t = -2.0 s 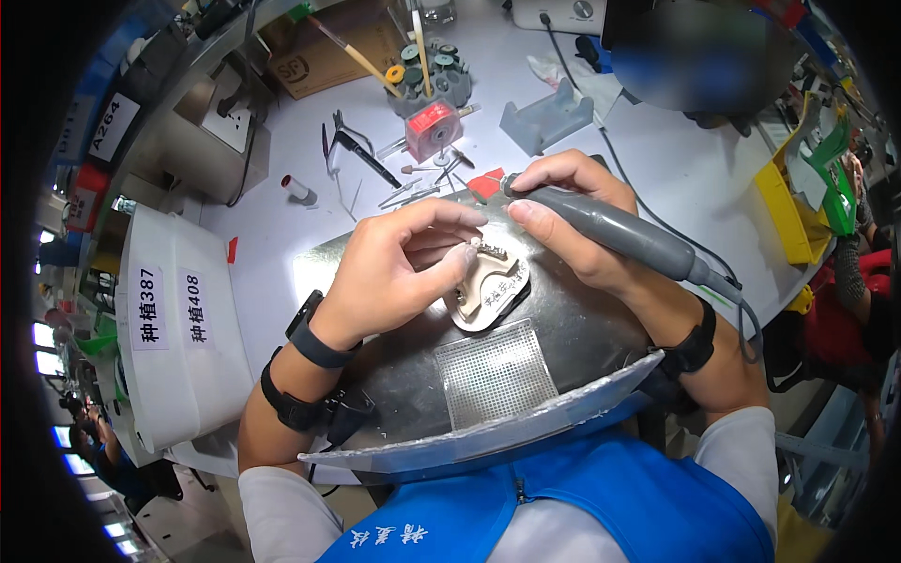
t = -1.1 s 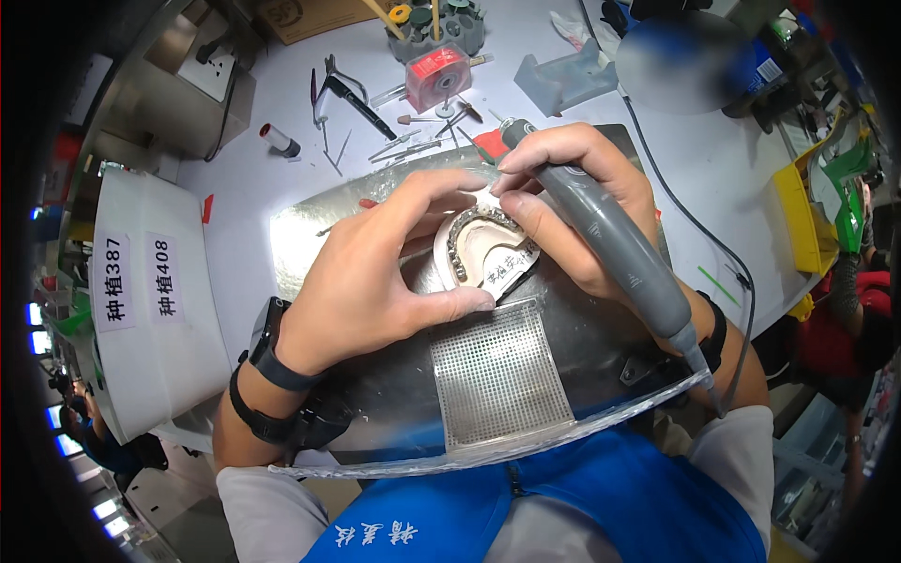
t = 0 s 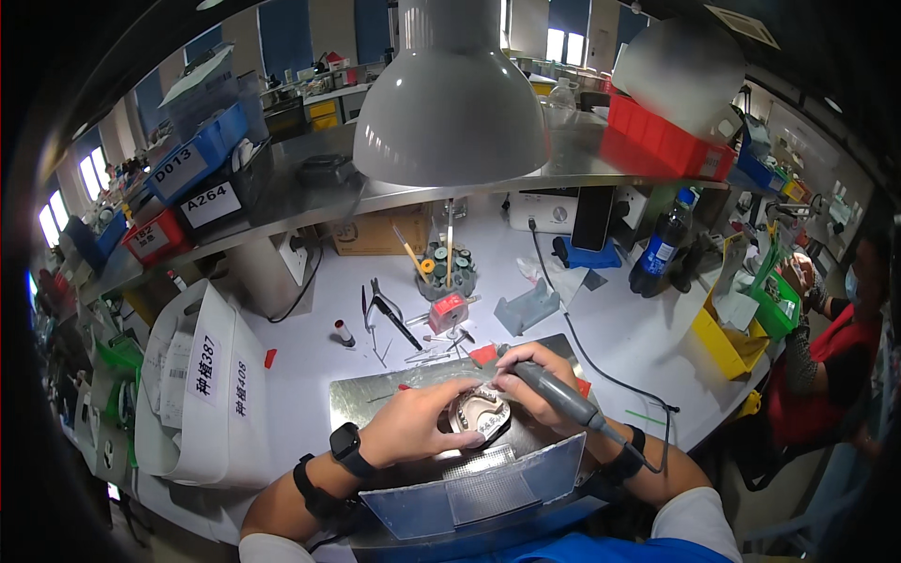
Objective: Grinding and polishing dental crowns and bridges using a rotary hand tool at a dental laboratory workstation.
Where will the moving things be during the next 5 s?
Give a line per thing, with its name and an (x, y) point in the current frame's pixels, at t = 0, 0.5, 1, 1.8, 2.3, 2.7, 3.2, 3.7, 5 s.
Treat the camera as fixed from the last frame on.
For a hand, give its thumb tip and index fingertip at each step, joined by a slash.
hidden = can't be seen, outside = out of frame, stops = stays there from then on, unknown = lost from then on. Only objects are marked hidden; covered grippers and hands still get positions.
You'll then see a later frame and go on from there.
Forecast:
gray rotary handpiece: (555, 391) (563, 389) (564, 383) (564, 390) (552, 388) (547, 414) (551, 395) (565, 389) (575, 384)
left hand: (481, 442)/(477, 383) (486, 397)/(524, 292) (445, 384)/(511, 330) (471, 448)/(481, 385) (469, 448)/(476, 387) (462, 444)/(464, 386) (450, 402)/(466, 346) (340, 479)/(363, 245) (416, 302)/(472, 213)
right hand: (507, 380)/(501, 365) (514, 374)/(508, 359) (516, 372)/(509, 358) (512, 379)/(504, 363) (507, 385)/(498, 368) (493, 389)/(488, 372) (508, 374)/(499, 356) (514, 374)/(507, 361) (523, 371)/(514, 356)

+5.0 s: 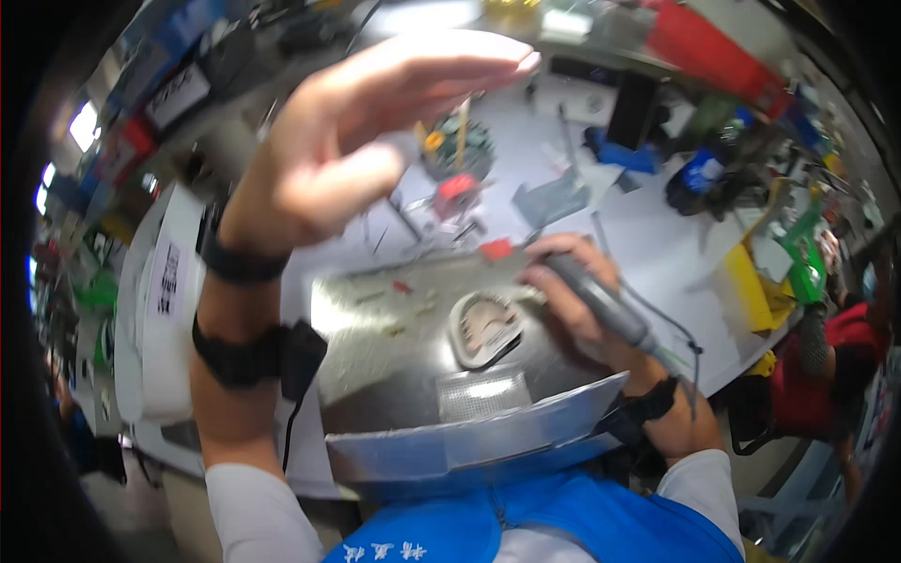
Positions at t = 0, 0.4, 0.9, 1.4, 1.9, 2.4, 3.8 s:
gray rotary handpiece: (597, 298) (584, 297) (568, 323) (547, 324) (546, 306) (561, 304) (569, 314)
left hand: (399, 170)/(487, 54) (388, 254)/(455, 180) (471, 371)/(478, 287) (471, 372)/(471, 293) (471, 372)/(469, 293) (466, 373)/(474, 293) (473, 343)/(476, 284)
right hand: (535, 276)/(525, 256) (523, 275)/(515, 254) (510, 299)/(499, 278) (507, 310)/(492, 286) (490, 292)/(484, 263) (507, 291)/(499, 269) (507, 296)/(499, 275)

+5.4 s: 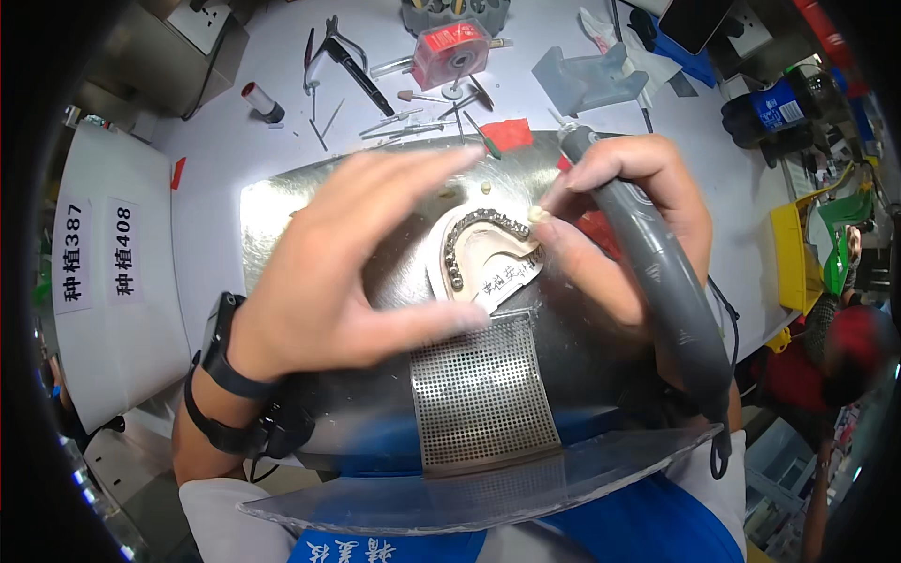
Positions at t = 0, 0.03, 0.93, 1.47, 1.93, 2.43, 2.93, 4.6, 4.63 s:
gray rotary handpiece: (653, 260) (647, 262) (659, 237) (643, 232) (650, 232) (662, 228) (688, 254) (529, 254) (523, 255)
plaster dental model with metal framework: (487, 256) (487, 256) (491, 261) (491, 266) (491, 266) (487, 256) (489, 273) (458, 280) (458, 280)
ivory three-unit dental bridge: (538, 215) (529, 216) (518, 216) (511, 211) (510, 210) (501, 204) (479, 189) hidden hidden
thin metal grinding bur: (555, 117) (544, 118) (528, 124) hidden hidden hidden (569, 118) hidden hidden
left hand: (453, 268)/(463, 148) (462, 299)/(479, 169) (488, 325)/(502, 187) (500, 206)/(499, 188) (492, 210)/(493, 184) (484, 308)/(516, 174) (469, 348)/(463, 143) (435, 226)/(457, 209) (436, 222)/(459, 207)
right hand: (556, 224)/(575, 174) (545, 226)/(563, 175) (556, 206)/(556, 152) (534, 205)/(536, 151) (538, 204)/(536, 157) (559, 204)/(553, 159) (588, 236)/(604, 153) (492, 214)/(494, 171) (485, 216)/(486, 170)

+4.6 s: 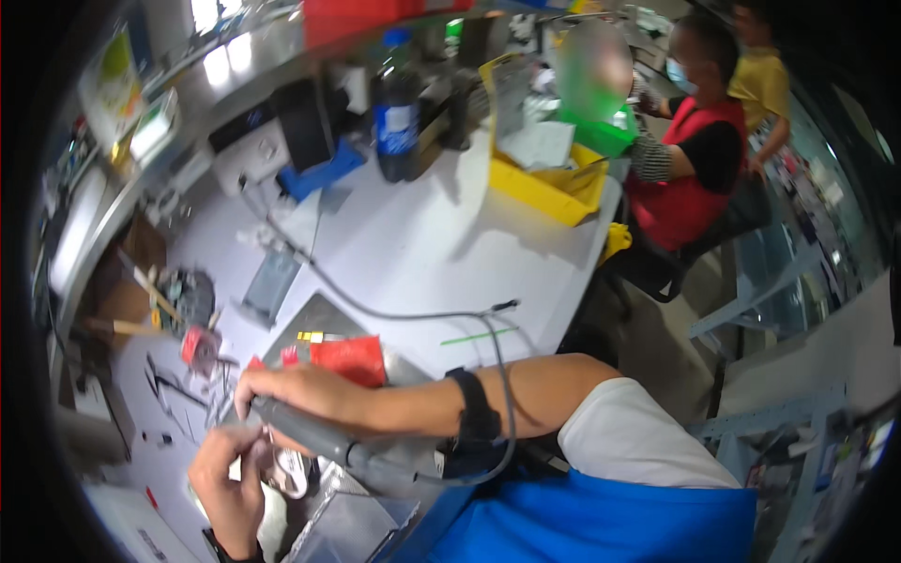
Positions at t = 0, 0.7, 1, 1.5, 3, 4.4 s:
gray rotary handpiece: (310, 432) (344, 418) (345, 427) (295, 402) (314, 419) (329, 319)
plaster dental model with metal framework: (287, 472) (296, 457) (296, 462) (303, 455) stops
ivory three-unit dental bridge: hidden (294, 416) (288, 418) (273, 436) hidden (291, 474)
thin metal grinding bur: hidden (231, 372) (234, 385) (241, 411) hidden hidden
left hand: (261, 448)/(260, 435) (264, 440)/(266, 416) (262, 441)/(264, 421) (245, 461)/(246, 428) (259, 462)/(247, 429) (206, 410)/(206, 408)
right hand: (273, 430)/(251, 411) (299, 428)/(266, 405) (297, 430)/(264, 411) (288, 395)/(262, 385) (285, 461)/(252, 464) (272, 327)/(268, 306)

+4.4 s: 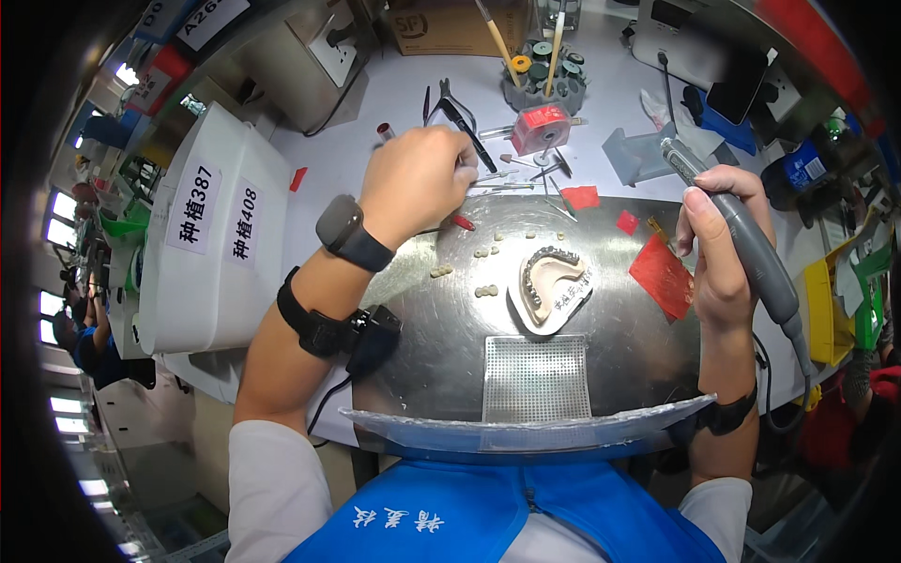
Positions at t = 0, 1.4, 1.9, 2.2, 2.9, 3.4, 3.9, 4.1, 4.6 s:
gray rotary handpiece: (746, 246) (675, 317) (652, 314) (628, 307) (722, 273) (663, 265) (689, 268) (688, 266) (693, 277)
ivory three-unit dental bridge: (486, 291) hidden hidden hidden hidden (534, 244) (516, 222) (534, 229) (565, 247)
polishing bur with pale green tip: (486, 180) (540, 187) (522, 182) (557, 192) (617, 213) (591, 203) (597, 204) (589, 198) hidden
left hand: (468, 170)/(466, 168) (494, 181)/(506, 158) (543, 229)/(556, 193) (507, 180)/(532, 190) (478, 289)/(483, 271) (515, 227)/(542, 211) (500, 223)/(524, 198) (523, 245)/(541, 216) (551, 305)/(571, 236)
right hand: (694, 196)/(696, 178) (607, 304)/(606, 272) (580, 290)/(559, 202) (550, 298)/(568, 197) (677, 209)/(645, 219) (620, 280)/(607, 236) (634, 247)/(620, 217) (627, 229)/(613, 201) (607, 215)/(601, 196)

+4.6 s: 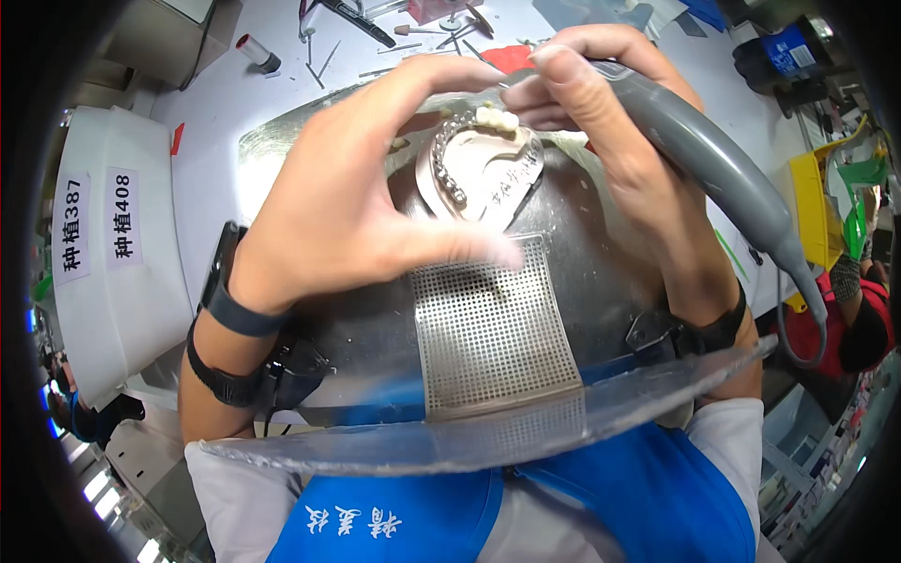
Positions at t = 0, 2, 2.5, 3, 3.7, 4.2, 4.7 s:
gray rotary handpiece: (693, 152) (722, 183) (723, 174) (729, 204) (724, 184) (762, 199) (757, 184)
plaster dental model with metal framework: (480, 169) (498, 106) (500, 142) (510, 139) (478, 166) (512, 246) (514, 257)
ivory three-unit dental bridge: (496, 120) (555, 6) (550, 37) (557, 33) (537, 71) (538, 93) (534, 103)
polishing bur with pale green tip: hidden hidden outside outside (649, 11) (688, 19) (684, 16)
right hand: (554, 65)/(540, 47) (526, 189)/outside (561, 229)/(667, 30) (578, 212)/(656, 52) (546, 240)/(708, 129) (571, 314)/(746, 157) (585, 344)/(754, 175)

